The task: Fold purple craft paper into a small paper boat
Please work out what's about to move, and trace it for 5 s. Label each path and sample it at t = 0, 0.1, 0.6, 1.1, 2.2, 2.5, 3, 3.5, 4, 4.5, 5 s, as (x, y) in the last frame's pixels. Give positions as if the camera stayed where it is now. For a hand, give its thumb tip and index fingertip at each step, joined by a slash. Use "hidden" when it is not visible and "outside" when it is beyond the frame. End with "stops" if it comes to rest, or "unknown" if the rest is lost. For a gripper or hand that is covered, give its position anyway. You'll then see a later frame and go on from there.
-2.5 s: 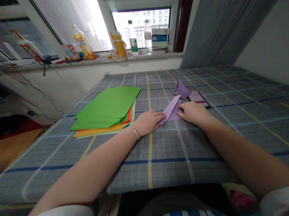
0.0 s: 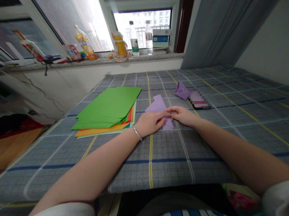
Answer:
left hand: (165, 120)/(170, 115) (165, 121)/(168, 119) (163, 124)/(169, 115) (165, 125)/(169, 112) (162, 122)/(167, 115) (161, 122)/(168, 117) (160, 121)/(165, 117) (160, 122)/(167, 119) (161, 122)/(166, 122) (162, 123)/(170, 122) (166, 128)/(171, 121)
right hand: (168, 116)/(164, 113) (167, 117)/(162, 115) (167, 123)/(161, 106) (167, 116)/(162, 104) (172, 118)/(169, 115) (174, 121)/(171, 116) (178, 124)/(170, 121) (172, 124)/(173, 120) (169, 120)/(173, 120) (171, 118)/(176, 118) (174, 114)/(172, 115)

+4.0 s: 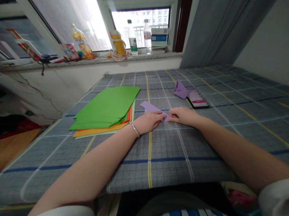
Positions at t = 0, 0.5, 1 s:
left hand: (160, 121)/(165, 121) (161, 123)/(169, 122) (165, 128)/(170, 120)
right hand: (168, 120)/(172, 120) (170, 117)/(175, 118) (173, 113)/(171, 114)

